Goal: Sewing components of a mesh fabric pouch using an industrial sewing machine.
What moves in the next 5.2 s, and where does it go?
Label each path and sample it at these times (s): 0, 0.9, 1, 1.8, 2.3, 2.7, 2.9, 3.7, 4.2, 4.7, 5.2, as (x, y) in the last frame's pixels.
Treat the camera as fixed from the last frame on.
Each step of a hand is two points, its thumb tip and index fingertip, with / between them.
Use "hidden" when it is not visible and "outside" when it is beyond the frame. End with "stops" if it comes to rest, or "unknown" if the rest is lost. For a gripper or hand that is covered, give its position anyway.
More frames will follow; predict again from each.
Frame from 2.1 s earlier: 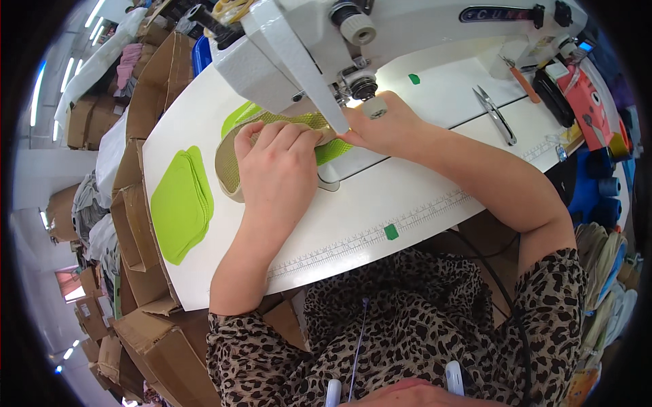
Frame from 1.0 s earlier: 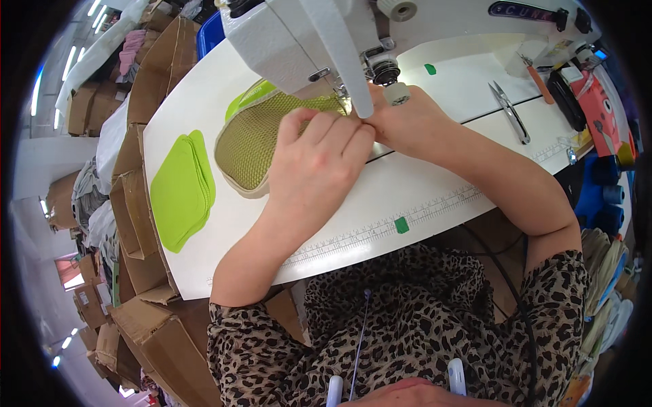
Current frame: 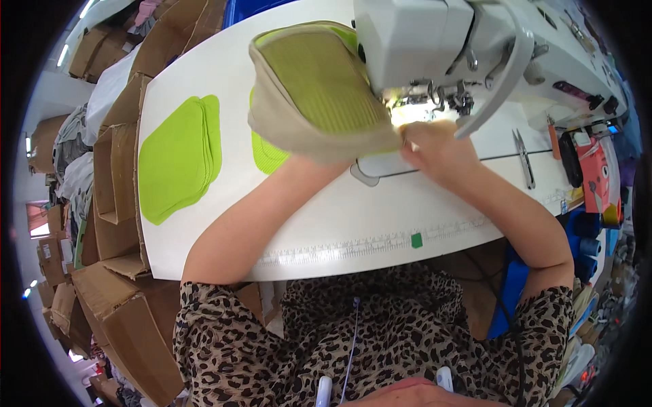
green and beige mesh pouch: (318, 94) (315, 129) (314, 130) (321, 131) (315, 128) (311, 137) (311, 138) (315, 138) (316, 148) (321, 150) (317, 163)
left hand: (372, 126)/(376, 104) (348, 141)/(363, 129) (349, 141)/(364, 130) (355, 134)/(369, 130) (371, 165)/(376, 128) (354, 154)/(364, 132) (359, 152)/(364, 132) (367, 150)/(374, 139) (366, 156)/(373, 139) (370, 158)/(375, 140) (362, 160)/(368, 139)
right hand: (405, 143)/(405, 135) (401, 171)/(394, 154) (402, 171)/(394, 154) (402, 161)/(398, 148) (397, 161)/(396, 144) (398, 171)/(389, 153) (399, 170)/(391, 153) (399, 162)/(393, 143) (402, 168)/(393, 149) (405, 160)/(395, 144) (400, 165)/(389, 145)

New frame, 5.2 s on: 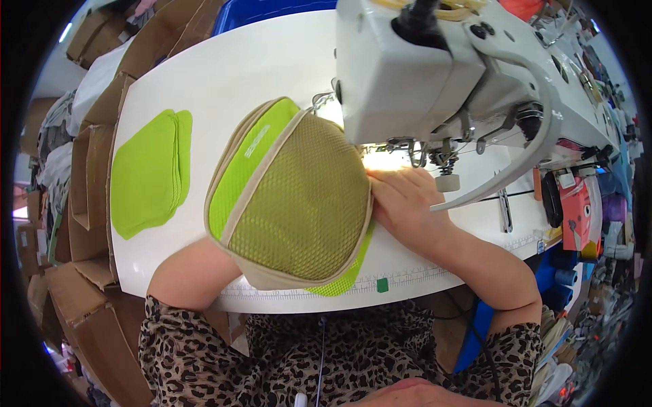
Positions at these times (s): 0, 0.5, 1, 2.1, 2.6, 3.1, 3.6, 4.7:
green and beige mesh pouch: (289, 195) (294, 189) (289, 182) (304, 201) (304, 196) (305, 194) (306, 181) (311, 199)
left hand: (336, 199)/(345, 175) (336, 198)/(346, 172) (330, 193)/(340, 164) (350, 215)/(356, 182) (355, 212)/(361, 175) (363, 267)/(372, 215) (348, 236)/(348, 205) (357, 269)/(365, 214)
right hand: (375, 202)/(366, 181) (379, 203)/(370, 181) (378, 195)/(370, 177) (382, 207)/(374, 187) (379, 194)/(370, 175) (375, 188)/(375, 166) (371, 213)/(382, 199) (372, 246)/(374, 236)

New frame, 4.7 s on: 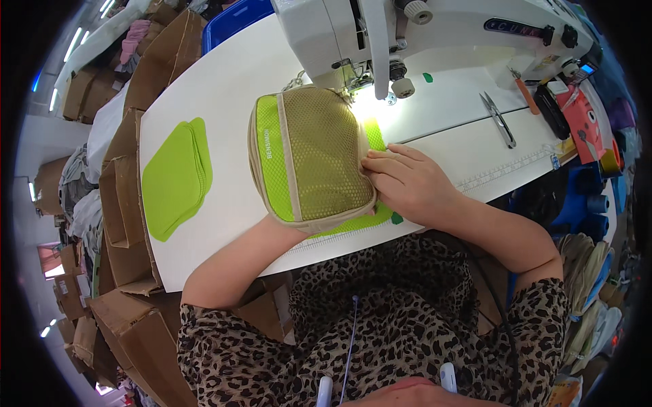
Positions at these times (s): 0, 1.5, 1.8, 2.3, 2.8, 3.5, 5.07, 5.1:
left hand: (372, 217)/(368, 165) (355, 188)/(354, 146) (356, 188)/(356, 145) (361, 211)/(359, 152) (358, 206)/(355, 150) (354, 191)/(350, 143) (347, 171)/(357, 156) (347, 171)/(356, 156)
right hand: (379, 191)/(378, 180) (381, 186)/(381, 178) (380, 187)/(380, 182) (368, 208)/(372, 196) (370, 197)/(373, 190) (374, 198)/(374, 188) (402, 208)/(384, 190) (402, 209)/(384, 191)

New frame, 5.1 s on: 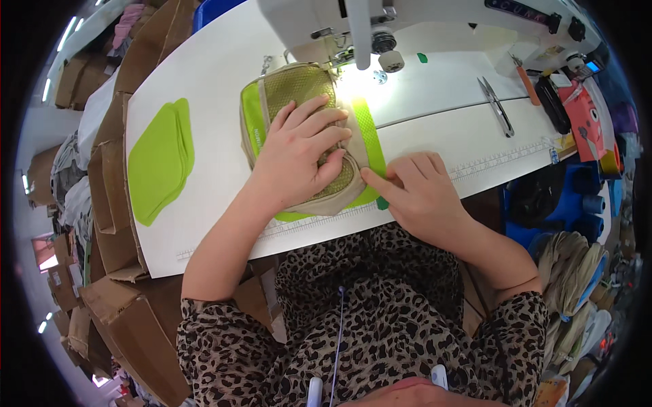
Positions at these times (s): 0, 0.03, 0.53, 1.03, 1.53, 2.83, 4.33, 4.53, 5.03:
green and beige mesh pouch: (306, 140) (304, 140) (302, 139) (303, 139) (301, 139) (289, 114) (285, 97) stops
right hand: (390, 193)/(371, 174) (390, 195)/(371, 175) (385, 199)/(366, 177) (389, 193)/(371, 175) (382, 188)/(367, 170) (368, 144)/(362, 141) (346, 119)/(338, 103) (344, 129)/(335, 114) (353, 135)/(353, 126)

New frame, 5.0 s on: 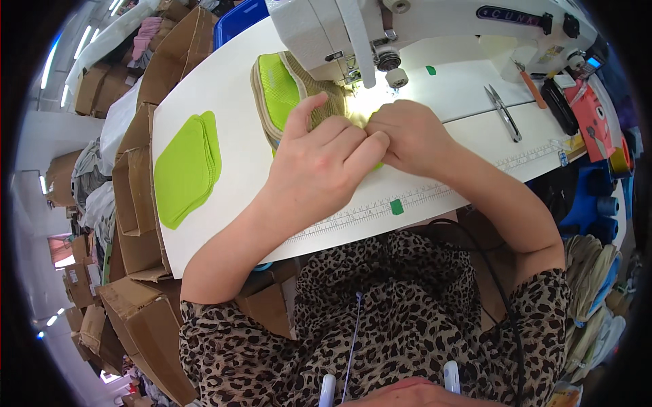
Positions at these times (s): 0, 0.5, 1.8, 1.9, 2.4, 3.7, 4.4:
green and beige mesh pouch: (306, 114) (307, 115) (307, 119) (309, 119) (309, 118) (305, 104) (300, 97)
left hand: (364, 151)/(368, 145) (352, 178)/(362, 151) (339, 181)/(354, 154) (336, 182)/(350, 155) (344, 178)/(355, 136) (350, 150)/(349, 114) (344, 146)/(356, 135)
right hand: (368, 147)/(368, 139) (382, 175)/(377, 165) (388, 187)/(373, 166) (387, 189)/(373, 167) (387, 187)/(372, 166) (384, 151)/(374, 143) (389, 145)/(378, 140)

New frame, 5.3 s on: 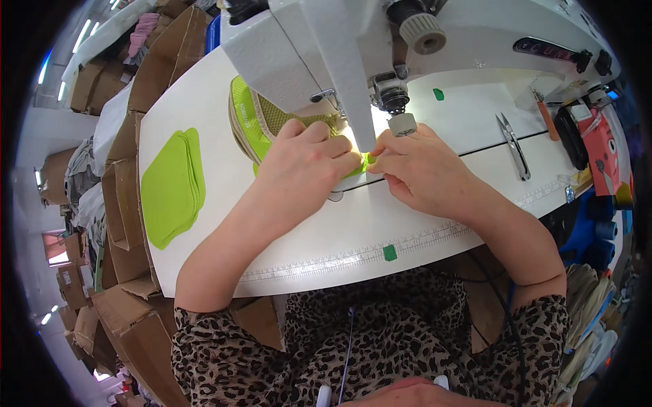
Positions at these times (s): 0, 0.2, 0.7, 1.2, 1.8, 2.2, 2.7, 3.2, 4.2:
green and beige mesh pouch: (288, 122) (284, 116) (289, 116) (285, 103) (290, 102) (291, 97) (291, 100) (303, 87) (298, 100)
left hand: (331, 168)/(350, 161) (341, 171)/(345, 167) (341, 173)/(357, 156) (338, 145)/(343, 139) (295, 135)/(302, 117) (323, 154)/(323, 134) (301, 152)/(312, 144) (287, 131)/(300, 130) (290, 134)/(306, 126)
right hand: (391, 178)/(379, 175) (391, 180)/(379, 175) (390, 177)/(383, 171) (391, 163)/(380, 154) (367, 147)/(352, 124) (359, 128)/(357, 116) (360, 126)/(362, 120) (376, 128)/(359, 119) (372, 137)/(363, 118)

